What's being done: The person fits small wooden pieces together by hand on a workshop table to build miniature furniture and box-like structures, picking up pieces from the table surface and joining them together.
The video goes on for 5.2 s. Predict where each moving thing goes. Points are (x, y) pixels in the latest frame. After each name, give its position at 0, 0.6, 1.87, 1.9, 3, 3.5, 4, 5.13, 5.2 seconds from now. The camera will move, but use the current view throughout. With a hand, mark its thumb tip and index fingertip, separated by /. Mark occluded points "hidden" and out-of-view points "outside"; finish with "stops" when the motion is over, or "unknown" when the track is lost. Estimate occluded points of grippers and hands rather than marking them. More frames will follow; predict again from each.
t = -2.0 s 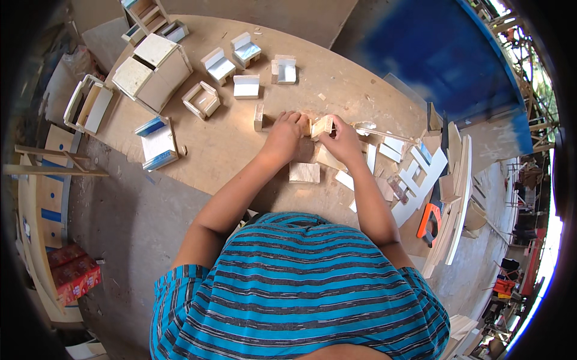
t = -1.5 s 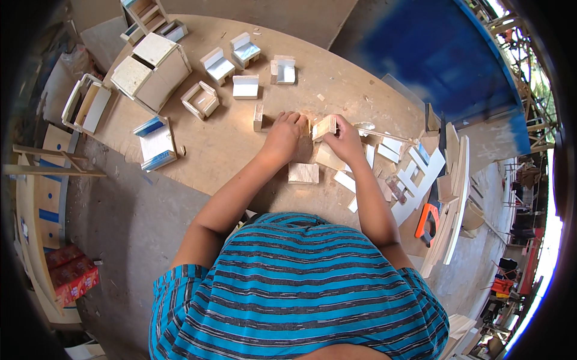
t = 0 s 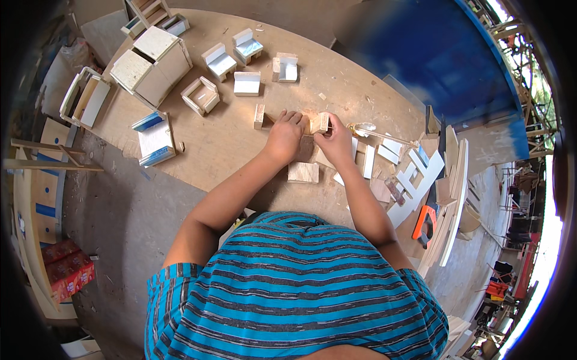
wooden base strip with upright end: (271, 121) (271, 121) (291, 124) (291, 124) (289, 123) (289, 124) (287, 113) stops
small wooden block with white face: (319, 123) (318, 122) (323, 123) (322, 123) hidden (321, 124) (321, 106) stops
left hand: (296, 134)/(304, 118) (296, 134)/(304, 118) (258, 119)/(255, 108) (257, 120)/(255, 109) (292, 149)/(296, 136) (255, 142)/(246, 117) (258, 122)/(249, 101) (258, 117)/(255, 104) (258, 118)/(254, 105)
right hand: (317, 133)/(322, 115) (318, 134)/(322, 113) (329, 115)/(325, 112) (328, 116)/(325, 112) (317, 132)/(319, 133) (328, 136)/(334, 108) (321, 114)/(327, 103) (314, 128)/(320, 102) (313, 126)/(323, 101)

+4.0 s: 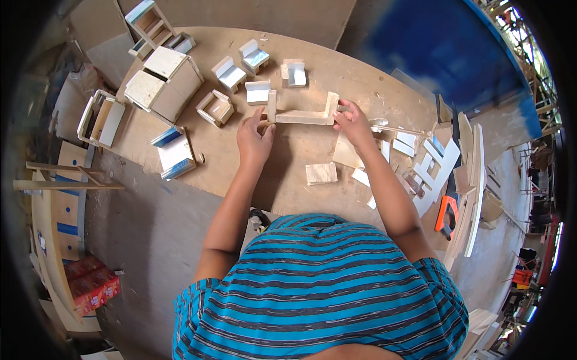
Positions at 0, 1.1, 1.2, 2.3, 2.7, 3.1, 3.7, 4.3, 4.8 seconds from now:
wooden base strip with upright end: (299, 117) (299, 116) (299, 116) (302, 129) stops
small wooden block with white face: (332, 107) (328, 109) (328, 109) (331, 123) (331, 122) (332, 121) (340, 118) (267, 98) (257, 108)
left hand: (272, 129)/(262, 109) (272, 125)/(268, 112) (272, 125)/(267, 113) (270, 146)/(266, 134) (272, 146)/(267, 133) (278, 137)/(268, 130) (280, 134)/(268, 125) (259, 114)/(244, 89) (258, 119)/(245, 112)
right hand: (333, 115)/(338, 103) (328, 129)/(331, 103) (327, 127)/(333, 102) (334, 134)/(334, 115) (328, 133)/(332, 115) (327, 132)/(336, 114) (345, 124)/(347, 105) (285, 91)/(270, 96) (297, 83)/(282, 73)

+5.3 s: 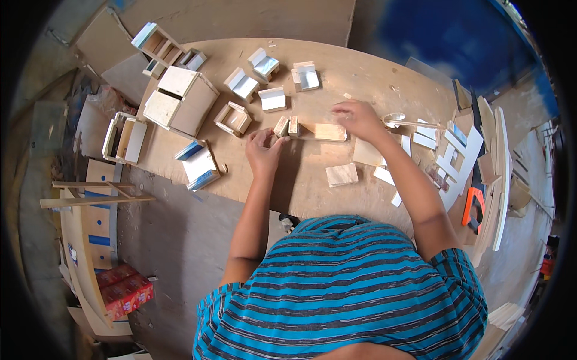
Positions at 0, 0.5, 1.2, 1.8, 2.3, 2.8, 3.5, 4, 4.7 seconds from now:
wooden base strip with upright end: (318, 131) (309, 131) (307, 130) (306, 131) (306, 132) (302, 132) (306, 131) (319, 132) (319, 132)
small wooden block with white face: (281, 126) (284, 126) (280, 126) (279, 127) (278, 126) (275, 124) (272, 125) (259, 131) (323, 137)
left hand: (285, 140)/(273, 133) (285, 141)/(277, 131) (283, 140)/(275, 131) (282, 140)/(274, 135) (279, 142)/(272, 135) (271, 131)/(264, 122) (271, 130)/(262, 122) (252, 134)/(244, 124) (312, 138)/(306, 111)
right hand: (339, 119)/(334, 109) (318, 140)/(317, 127) (315, 141)/(313, 128) (315, 141)/(312, 128) (314, 141)/(310, 129) (313, 142)/(309, 128) (315, 142)/(311, 121) (336, 182)/(330, 157) (327, 146)/(321, 121)

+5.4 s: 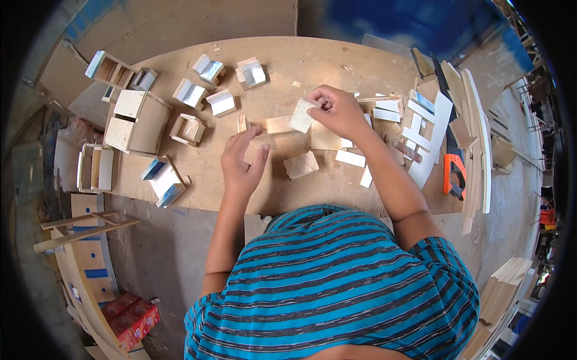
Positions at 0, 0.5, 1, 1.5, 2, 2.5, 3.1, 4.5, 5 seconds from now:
small wooden block with white face: (303, 116) (313, 111) (307, 114) (319, 109) (312, 118) (305, 115) (307, 114) (302, 109) (303, 110)
left hand: (266, 146)/(258, 127) (244, 152)/(236, 136) (249, 148)/(235, 128) (251, 148)/(236, 129) (251, 149)/(238, 129) (252, 150)/(240, 130) (251, 148)/(241, 131) (248, 140)/(238, 127) (248, 145)/(237, 127)
right hand: (310, 114)/(309, 103) (320, 112)/(321, 96) (304, 123)/(309, 105) (325, 112)/(327, 97) (329, 114)/(315, 111) (319, 116)/(302, 99) (308, 122)/(307, 107) (306, 116)/(308, 106) (311, 130)/(310, 111)

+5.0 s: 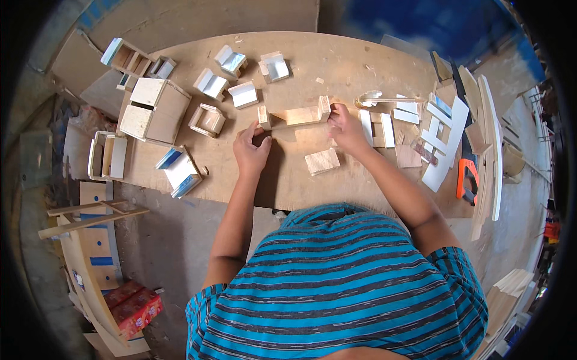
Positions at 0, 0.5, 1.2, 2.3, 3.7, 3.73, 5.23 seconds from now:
wooden base strip with upright end: (293, 117) (291, 117) (288, 119) (292, 132) (283, 154) (283, 154) (294, 183)
small wooden block with white face: (324, 107) (321, 108) (317, 109) (306, 102) (295, 186) (295, 186) (326, 184)
left hand: (267, 139)/(257, 121) (267, 141)/(253, 122) (268, 147)/(251, 123) (274, 170)/(266, 157) (253, 143)/(249, 112) (254, 138)/(253, 111) (262, 177)/(264, 164)
right hand: (331, 128)/(330, 108) (329, 117)/(325, 103) (325, 120)/(320, 107) (320, 111)/(308, 97) (316, 195)/(316, 191) (315, 197)/(314, 193) (327, 183)/(327, 186)

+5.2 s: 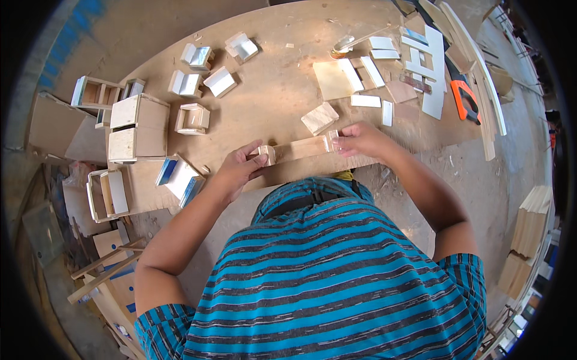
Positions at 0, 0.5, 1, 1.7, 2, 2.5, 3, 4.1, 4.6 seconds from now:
long white board: (435, 72) (435, 72) (435, 72) (435, 72) (432, 71) (443, 55) stops
small white panel with wooden end strip: (382, 42) (382, 42) (382, 42) (382, 42) (382, 42) (382, 42) (366, 43) (408, 114) (420, 132)
left hand: (264, 155)/(262, 144) (268, 161)/(259, 141) (263, 157)/(254, 141) (236, 164)/(241, 152) (224, 170)/(216, 157) (330, 150)/(322, 136) (356, 152)/(348, 140) (398, 141)/(393, 124) (413, 168)/(389, 107)
right hand: (331, 140)/(332, 144) (331, 150)/(333, 153) (333, 142)/(332, 145) (369, 135)/(367, 128) (424, 105)/(438, 92) (452, 85)/(455, 68) (366, 44)/(364, 36) (432, 110)/(407, 82) (422, 138)/(428, 130)

